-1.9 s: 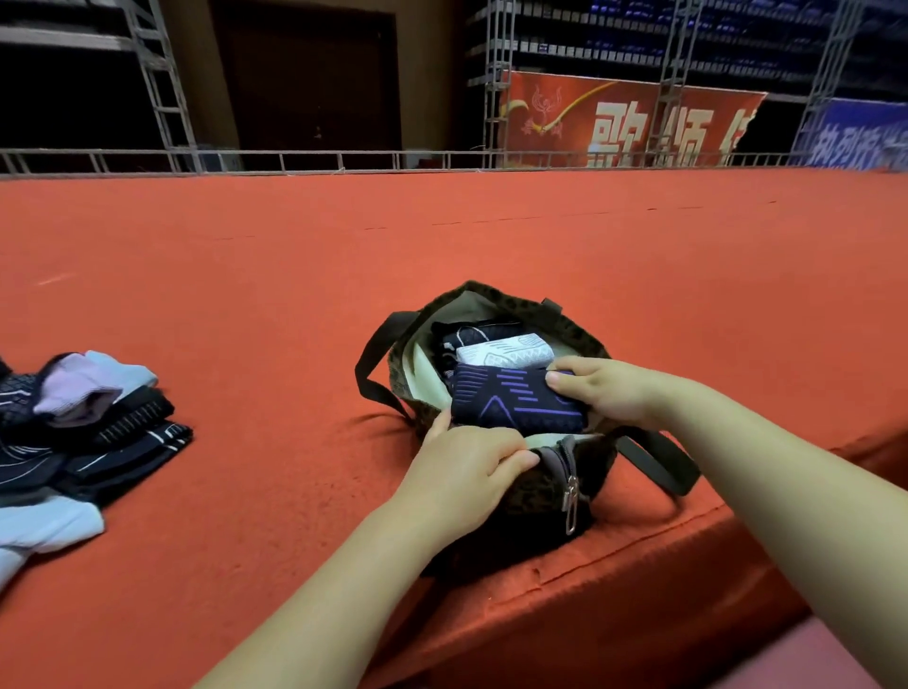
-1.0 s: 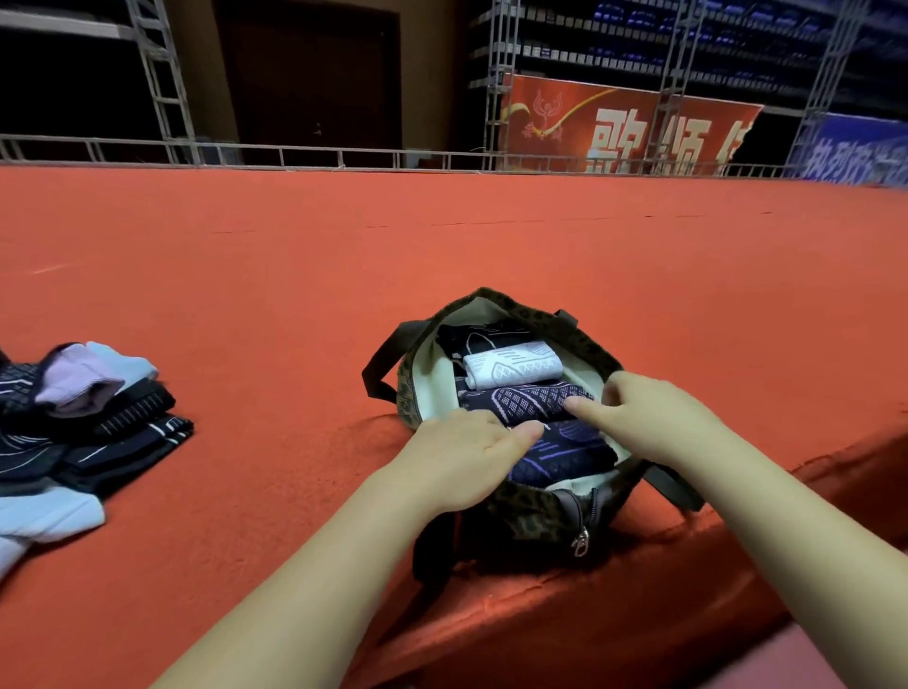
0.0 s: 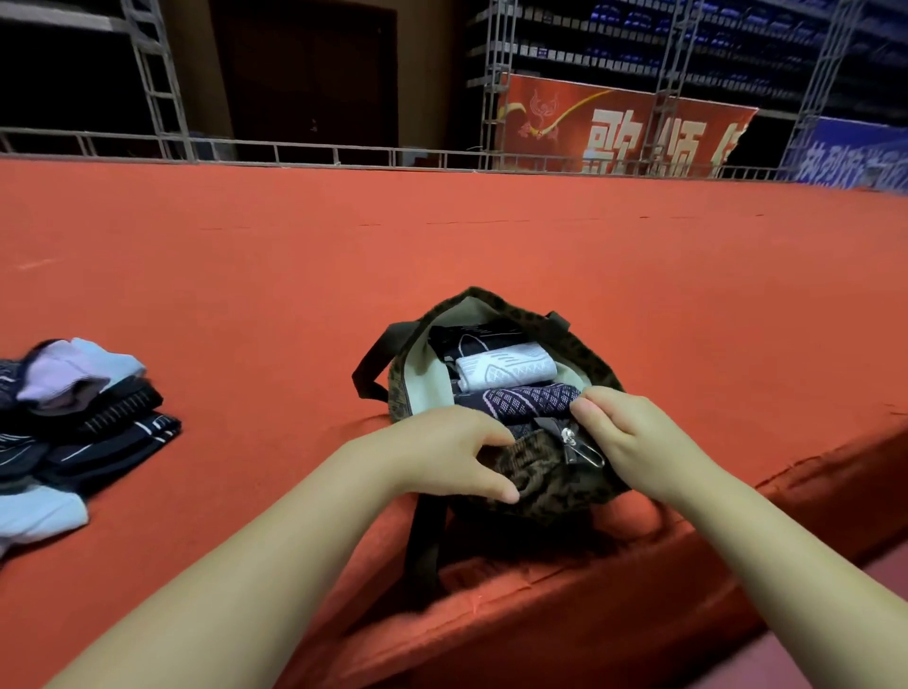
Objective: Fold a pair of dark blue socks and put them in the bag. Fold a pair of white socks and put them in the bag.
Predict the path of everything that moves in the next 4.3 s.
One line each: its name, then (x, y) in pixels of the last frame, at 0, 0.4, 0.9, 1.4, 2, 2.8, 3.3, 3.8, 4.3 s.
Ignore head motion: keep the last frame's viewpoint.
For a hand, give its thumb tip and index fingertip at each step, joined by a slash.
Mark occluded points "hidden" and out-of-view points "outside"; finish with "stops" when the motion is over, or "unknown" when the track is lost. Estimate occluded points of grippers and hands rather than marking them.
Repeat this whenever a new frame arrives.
leopard-print bag: (508, 433) (497, 427) (501, 431) (429, 414) stops
white socks with gray pattern: (40, 514) (40, 514) (40, 514) (40, 514) (75, 499) (240, 407) (288, 433) (268, 434) (275, 461)
left hand: (518, 490)/(496, 468) (496, 418)/(492, 422) (471, 426)/(466, 404) (174, 480)/(193, 482) outside (113, 435)/(102, 458) (192, 441)/(175, 459) (121, 425)/(148, 410) (161, 427)/(191, 422)
right hand: (571, 401)/(597, 434) (571, 365)/(564, 408) (536, 375)/(530, 348) (202, 431)/(224, 424) (24, 498)/(56, 502) (174, 378)/(175, 390) (245, 399)/(247, 406) (276, 430)/(269, 428) (207, 429)/(232, 454)

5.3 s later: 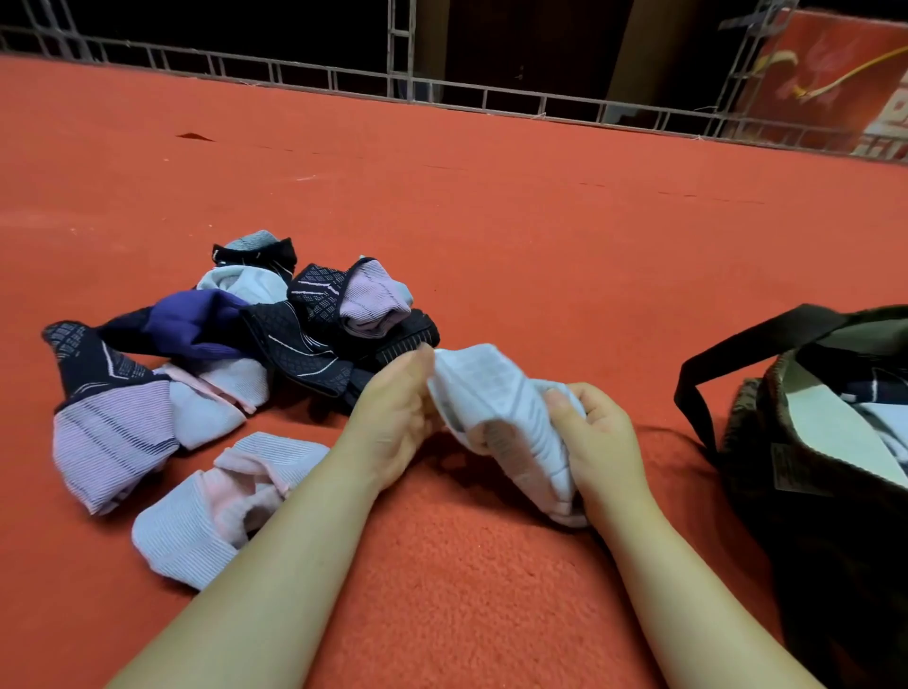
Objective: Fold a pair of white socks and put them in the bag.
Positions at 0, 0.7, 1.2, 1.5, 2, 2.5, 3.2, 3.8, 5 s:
white socks with gray pattern: (508, 423) (513, 411) (513, 428) (494, 525) (518, 547) (505, 534) (518, 467) (527, 370) (504, 451)
left hand: (448, 347)/(463, 358) (444, 346)/(441, 342) (394, 323)/(413, 333) (425, 363)/(440, 377) (463, 368)/(464, 410) (451, 381)/(447, 393) (474, 403)/(448, 325) (487, 401)/(488, 362) (478, 426)/(464, 415)
right hand: (547, 393)/(537, 408) (580, 379)/(550, 386) (563, 396)/(521, 402) (525, 456)/(479, 476) (512, 462)/(487, 436) (502, 480)/(481, 468) (555, 388)/(572, 355) (553, 419)/(554, 366) (531, 418)/(553, 421)

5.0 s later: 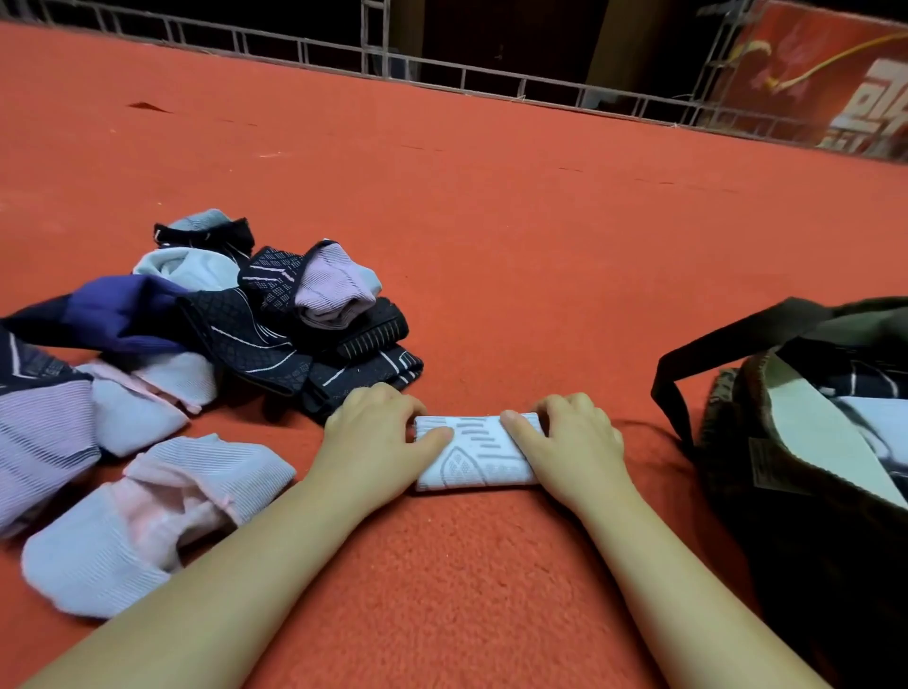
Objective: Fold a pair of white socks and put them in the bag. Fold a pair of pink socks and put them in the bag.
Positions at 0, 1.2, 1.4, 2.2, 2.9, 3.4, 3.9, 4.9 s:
leopard-print bag: (820, 476) (820, 476) (820, 476) (841, 525) (860, 510) (771, 462) stops
white socks with gray pattern: (477, 450) outside outside outside hidden hidden hidden hidden
pink socks with gray cuffs: (153, 519) (153, 519) (153, 519) (153, 519) (153, 519) (153, 519) (147, 535) (412, 471)
left hand: (449, 424)/(434, 411) outside outside outside outside (641, 511)/(617, 514) (160, 463)/(151, 484) (392, 449)/(393, 406)
right hand: (505, 414)/(529, 416) outside outside outside outside (752, 420)/(770, 469) (311, 507)/(346, 524) (446, 374)/(424, 395)

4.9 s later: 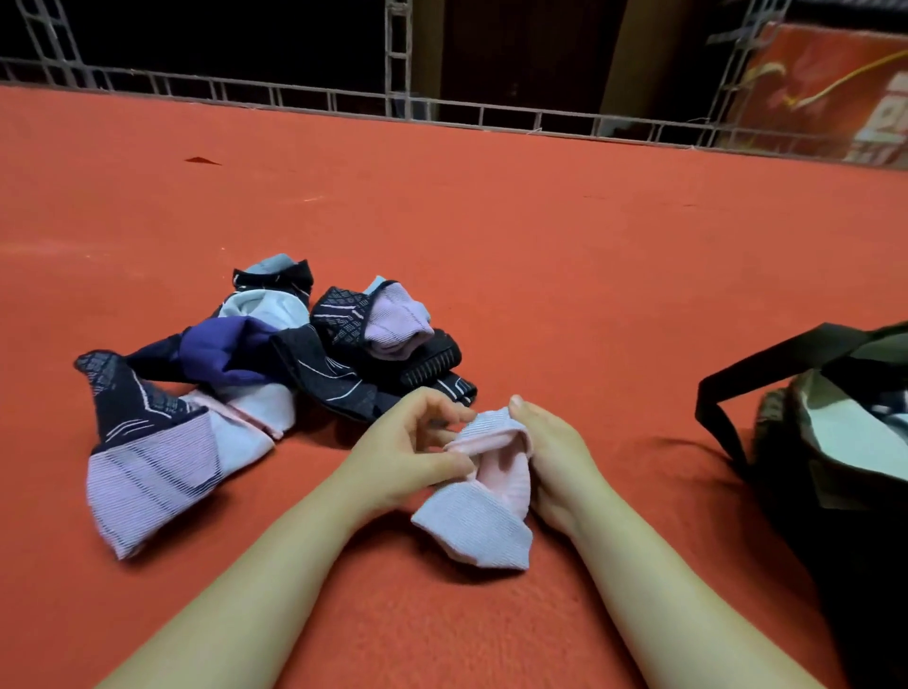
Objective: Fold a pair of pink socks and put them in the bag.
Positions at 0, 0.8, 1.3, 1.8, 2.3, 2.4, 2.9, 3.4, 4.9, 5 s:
pink socks with gray cuffs: (482, 490) (453, 479) (438, 456) (451, 504) (445, 482) (444, 490) (438, 443) (459, 481) (452, 422) (452, 428)
left hand: (468, 468)/(466, 429) (442, 406)/(441, 423) (280, 332)/(325, 341) (436, 460)/(414, 458) (380, 364)/(399, 422) (409, 400)/(405, 442) (337, 339)/(387, 358) (426, 436)/(429, 436) (431, 400)/(426, 424) (436, 388)/(419, 419)
right hand: (506, 399)/(486, 419) (451, 440)/(452, 448) (485, 440)/(481, 442) (473, 454)/(472, 462) (492, 441)/(494, 451) (487, 454)/(490, 461) (506, 426)/(508, 438) (506, 439)/(507, 443) (465, 430)/(463, 452) (455, 428)/(484, 458)

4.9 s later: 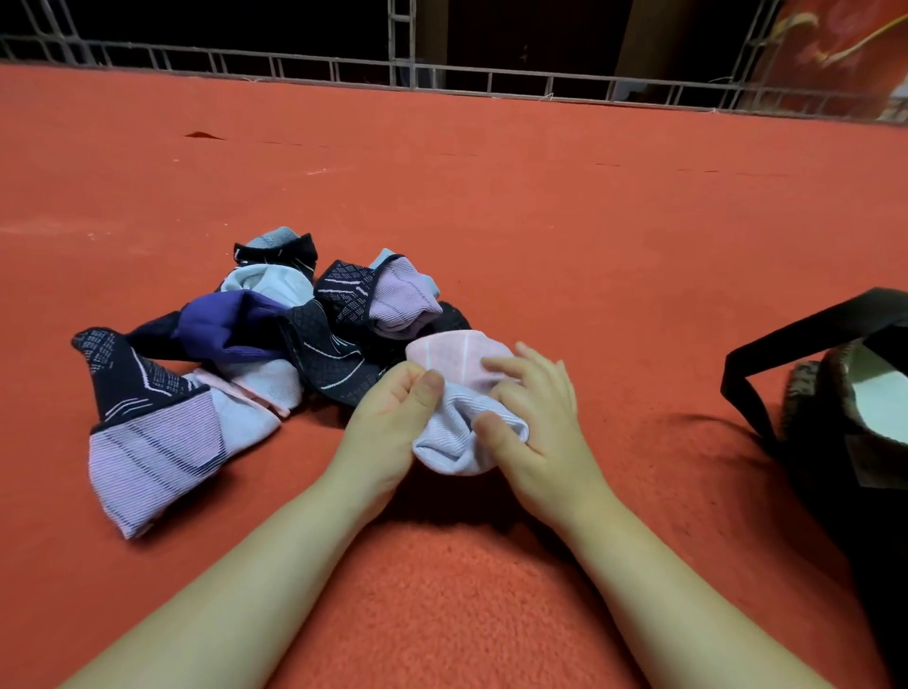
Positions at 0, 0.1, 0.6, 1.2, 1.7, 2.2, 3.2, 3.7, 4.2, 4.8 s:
pink socks with gray cuffs: (463, 399) (463, 406) (485, 452) (495, 492) (480, 517) (471, 500) (514, 482) (508, 462) (491, 465) (557, 438)
left hand: (441, 376)/(436, 401) (446, 364)/(428, 396) (490, 438)/(477, 424) (457, 400)/(445, 410) (453, 408)/(456, 413) (419, 356)/(425, 383) (457, 420)/(458, 388) (411, 365)/(400, 336) (423, 350)/(410, 336) (551, 228)/(546, 269)
right hand: (477, 408)/(475, 430) (467, 405)/(497, 437) (491, 373)/(474, 424) (510, 389)/(456, 421) (472, 422)/(457, 460) (479, 413)/(466, 451) (531, 375)/(500, 402) (534, 365)/(499, 385) (519, 363)/(508, 405) (666, 227)/(679, 281)

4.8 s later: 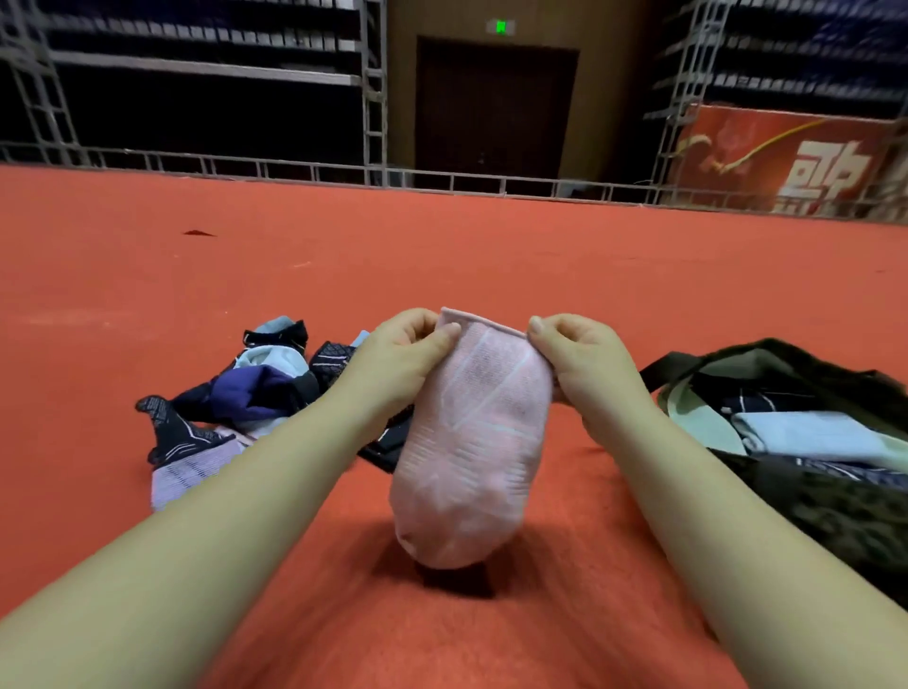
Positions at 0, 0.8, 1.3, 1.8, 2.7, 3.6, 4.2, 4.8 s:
pink socks with gray cuffs: (472, 440) (471, 575) (462, 563) (460, 556) (460, 539) (460, 551) (755, 441) (831, 423)
left hand: (462, 322)/(460, 343) (448, 540)/(474, 542) (433, 490)/(435, 498) (447, 462)/(435, 467) (428, 557)/(450, 528) (438, 544)/(417, 511) (704, 387)/(697, 398) (799, 396)/(778, 400)
right hand: (526, 319)/(530, 348) (493, 526)/(503, 552) (471, 503)/(478, 513) (472, 506)/(481, 516) (481, 565)/(486, 549) (477, 528)/(499, 527) (787, 410)/(814, 406) (840, 407)/(878, 408)

